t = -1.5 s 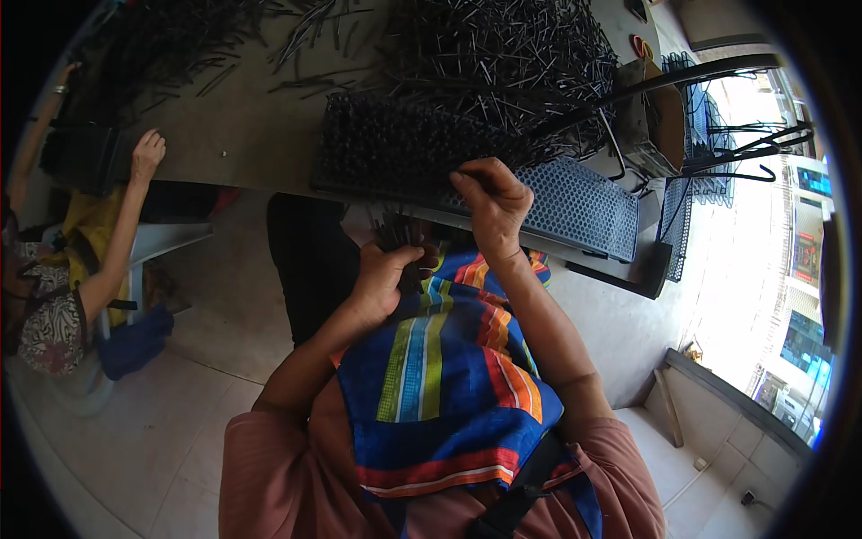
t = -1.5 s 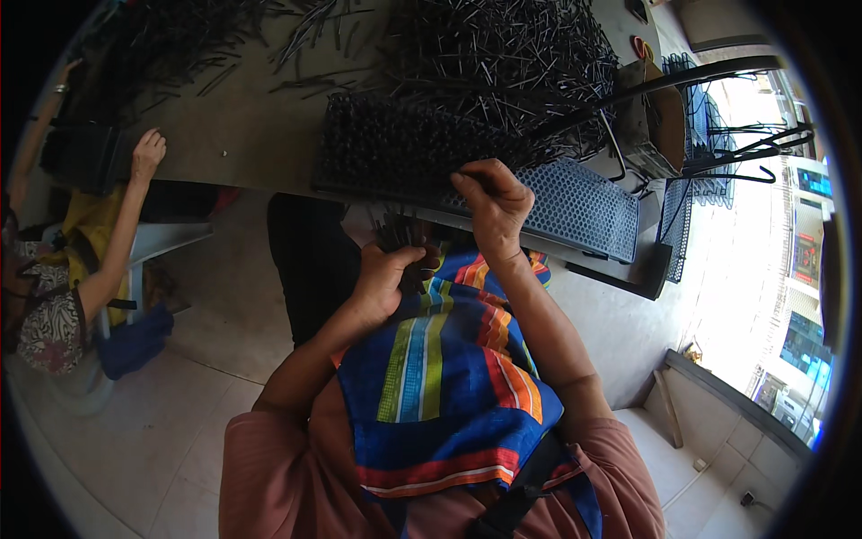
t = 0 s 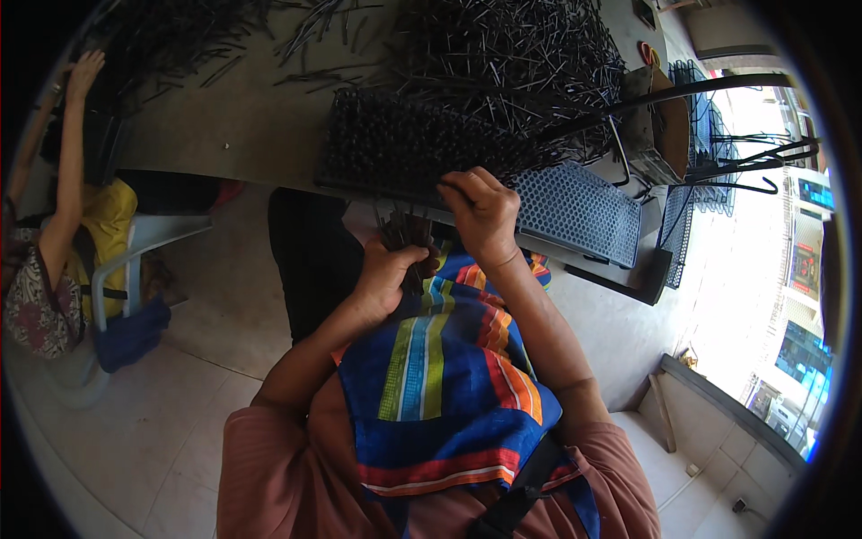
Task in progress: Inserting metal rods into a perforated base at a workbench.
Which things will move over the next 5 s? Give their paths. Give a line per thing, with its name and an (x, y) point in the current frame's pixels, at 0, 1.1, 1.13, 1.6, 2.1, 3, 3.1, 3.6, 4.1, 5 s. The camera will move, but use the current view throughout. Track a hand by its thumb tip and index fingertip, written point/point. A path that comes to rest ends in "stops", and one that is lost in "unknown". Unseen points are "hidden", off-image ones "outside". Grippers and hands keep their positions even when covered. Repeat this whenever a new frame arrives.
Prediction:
bundle of thin metal rods: (405, 236) (406, 235) (406, 235) (408, 235) (409, 237) (423, 240) (418, 239) (418, 240) (430, 246) (419, 238)
single thin metal rod: hidden hidden hidden hidden hidden (450, 224) (472, 210) (480, 193) (469, 195) hidden
left hand: (426, 251)/(428, 238) (426, 245)/(427, 235) (426, 245)/(427, 235) (428, 246)/(431, 234) (428, 245)/(430, 233) (443, 253)/(447, 239) (439, 253)/(440, 239) (435, 253)/(438, 244) (444, 267)/(447, 265) (440, 253)/(440, 246)
right hand: (448, 187)/(450, 178) (446, 190)/(443, 177) (447, 190)/(444, 177) (454, 193)/(446, 171) (481, 190)/(486, 187) (461, 219)/(461, 217) (483, 203)/(484, 198) (489, 196)/(491, 189) (480, 197)/(481, 187) (475, 202)/(471, 192)

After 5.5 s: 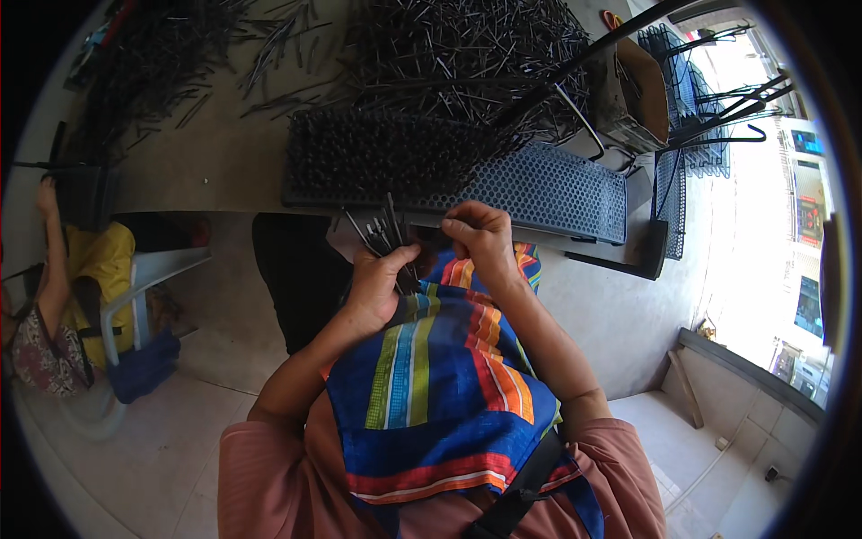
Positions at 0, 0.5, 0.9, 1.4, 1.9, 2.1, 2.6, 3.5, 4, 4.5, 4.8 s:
perforated metal base rack: (455, 171) (455, 171) (455, 171) (455, 171) (455, 171) (455, 171) (455, 171) (457, 175) (436, 189) (410, 179) (415, 189)
bundle of thin metal rods: (388, 239) (400, 243) (397, 242) (400, 241) (401, 238) (407, 238) (407, 238) (259, 236) (241, 224) (347, 199) (458, 203)
single thin metal rod: (431, 226) (457, 189) (455, 185) (443, 195) hidden hidden hidden hidden hidden hidden hidden
left hand: (418, 247)/(421, 236) (424, 257)/(424, 247) (418, 254)/(418, 247) (420, 249)/(421, 248) (423, 246)/(424, 241) (433, 249)/(435, 239) (426, 253)/(428, 246) (257, 215)/(256, 208) (244, 203)/(239, 201) (357, 201)/(360, 195) (475, 214)/(482, 214)
right hand: (444, 224)/(444, 222) (470, 193)/(472, 187) (467, 192)/(468, 184) (450, 196)/(453, 188) (451, 213)/(454, 201) (438, 239)/(443, 227) (471, 193)/(477, 188) (607, 218)/(619, 218) (591, 229)/(589, 239) (551, 218)/(570, 200) (485, 200)/(482, 200)

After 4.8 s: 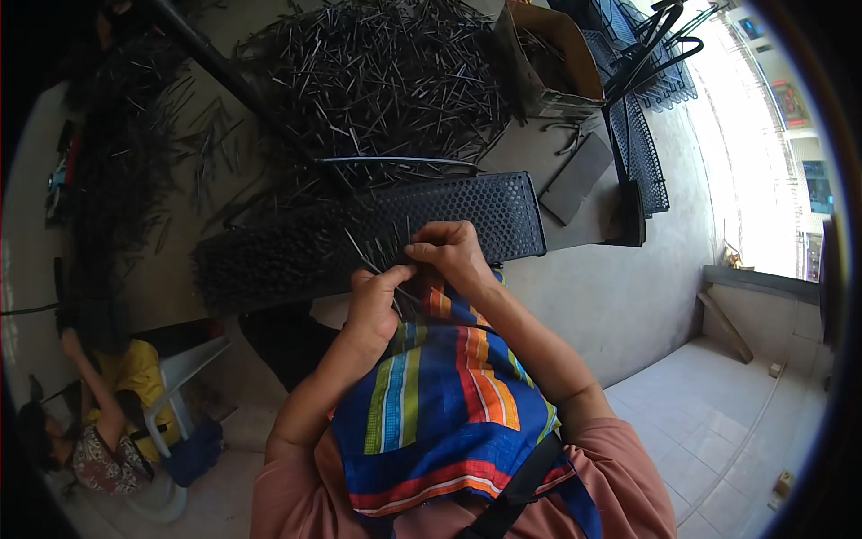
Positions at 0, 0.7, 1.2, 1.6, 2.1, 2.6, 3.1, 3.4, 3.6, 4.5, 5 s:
single thin metal rod: hidden hidden (412, 243) (406, 194) (395, 187) (380, 200) (386, 197) (387, 198) hidden hidden hidden
right hand: (408, 250)/(410, 248) (428, 224)/(428, 232) (417, 236)/(415, 237) (422, 189)/(420, 183) (408, 191)/(404, 182) (390, 202)/(388, 193) (395, 200)/(395, 190) (397, 203)/(396, 192) (401, 209)/(400, 195) (403, 195)/(403, 190) (414, 221)/(418, 219)

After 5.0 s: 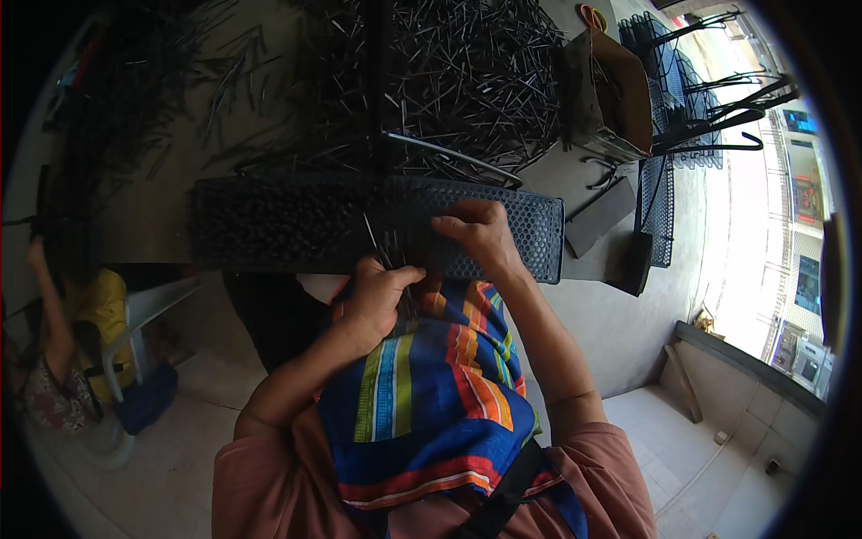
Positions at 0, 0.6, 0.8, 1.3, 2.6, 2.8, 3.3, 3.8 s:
bundle of thin metal rods: (396, 260) (407, 251) stops
single thin metal rod: hidden (458, 184) (454, 186) (436, 186) hidden hidden hidden hidden
right hand: (445, 219)/(449, 218) (474, 189)/(477, 182) (468, 191)/(470, 183) (444, 194)/(448, 184) (473, 197)/(477, 191) (462, 196)/(465, 189) (468, 196)/(470, 187) (471, 200)/(470, 192)

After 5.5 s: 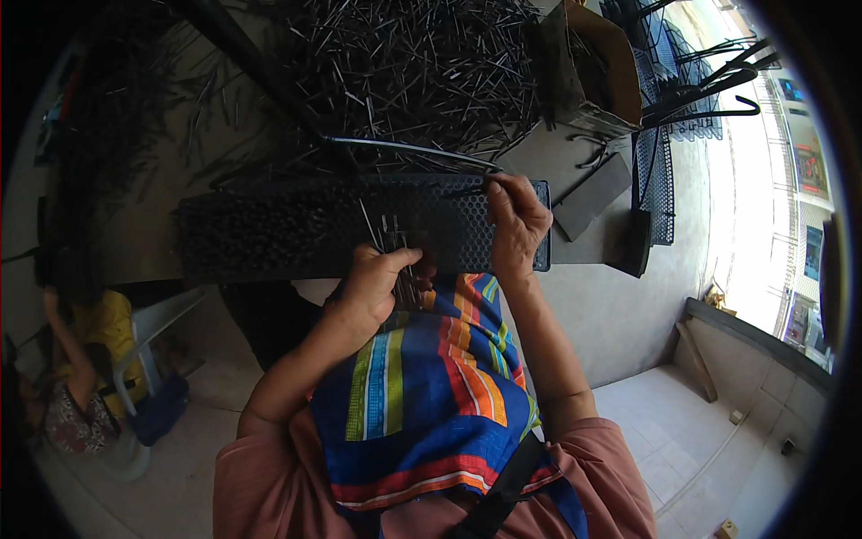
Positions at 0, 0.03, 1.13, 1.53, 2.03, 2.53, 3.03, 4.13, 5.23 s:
bundle of thin metal rods: (396, 248) (396, 248) (397, 251) (397, 252) (394, 252) (382, 256) (378, 257) (370, 253) (378, 259)
single thin metal rod: (467, 187) (468, 186) (444, 181) (451, 175) hidden hidden hidden hidden hidden
left hand: (417, 254)/(423, 245) (417, 255)/(424, 245) (421, 250)/(426, 249) (419, 251)/(423, 247) (417, 254)/(422, 251) (398, 257)/(405, 242) (398, 260)/(401, 245) (395, 254)/(395, 244) (411, 272)/(414, 260)
right hand: (482, 192)/(477, 188) (484, 188)/(480, 184) (454, 189)/(457, 178) (459, 185)/(458, 173) (443, 216)/(447, 210) (423, 189)/(423, 182) (412, 191)/(410, 180) (396, 193)/(396, 185) (414, 244)/(414, 246)

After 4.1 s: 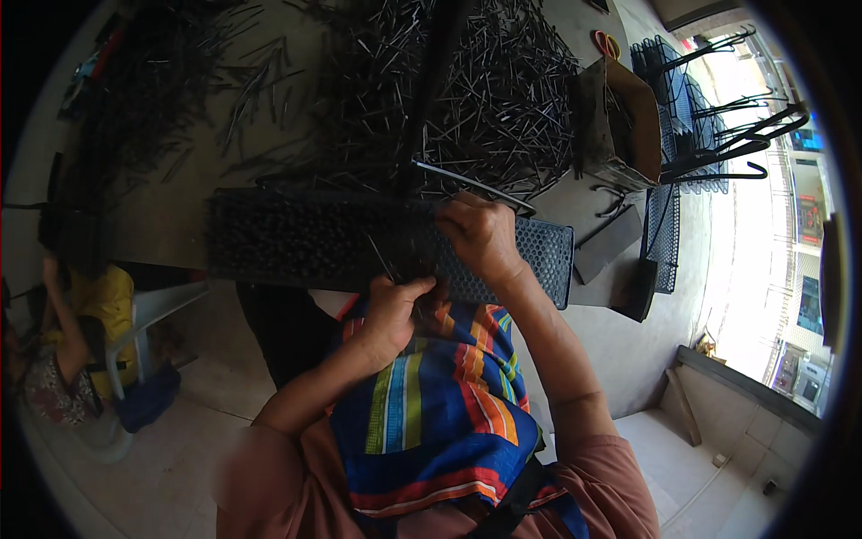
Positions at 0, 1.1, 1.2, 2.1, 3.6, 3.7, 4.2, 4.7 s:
single thin metal rod: hidden hidden hidden hidden (487, 225) (483, 217) (482, 212) (464, 221)
left hand: (432, 278)/(432, 268) (445, 297)/(448, 285) (444, 297)/(448, 285) (433, 287)/(443, 279) (432, 280)/(441, 268) (435, 283)/(443, 271) (442, 278)/(447, 270) (439, 276)/(442, 272)
right hand: (442, 220)/(444, 213) (451, 270)/(450, 272) (450, 271)/(450, 275) (481, 224)/(485, 215) (499, 223)/(499, 219) (504, 218)/(505, 213) (492, 216)/(497, 208) (476, 225)/(479, 215)

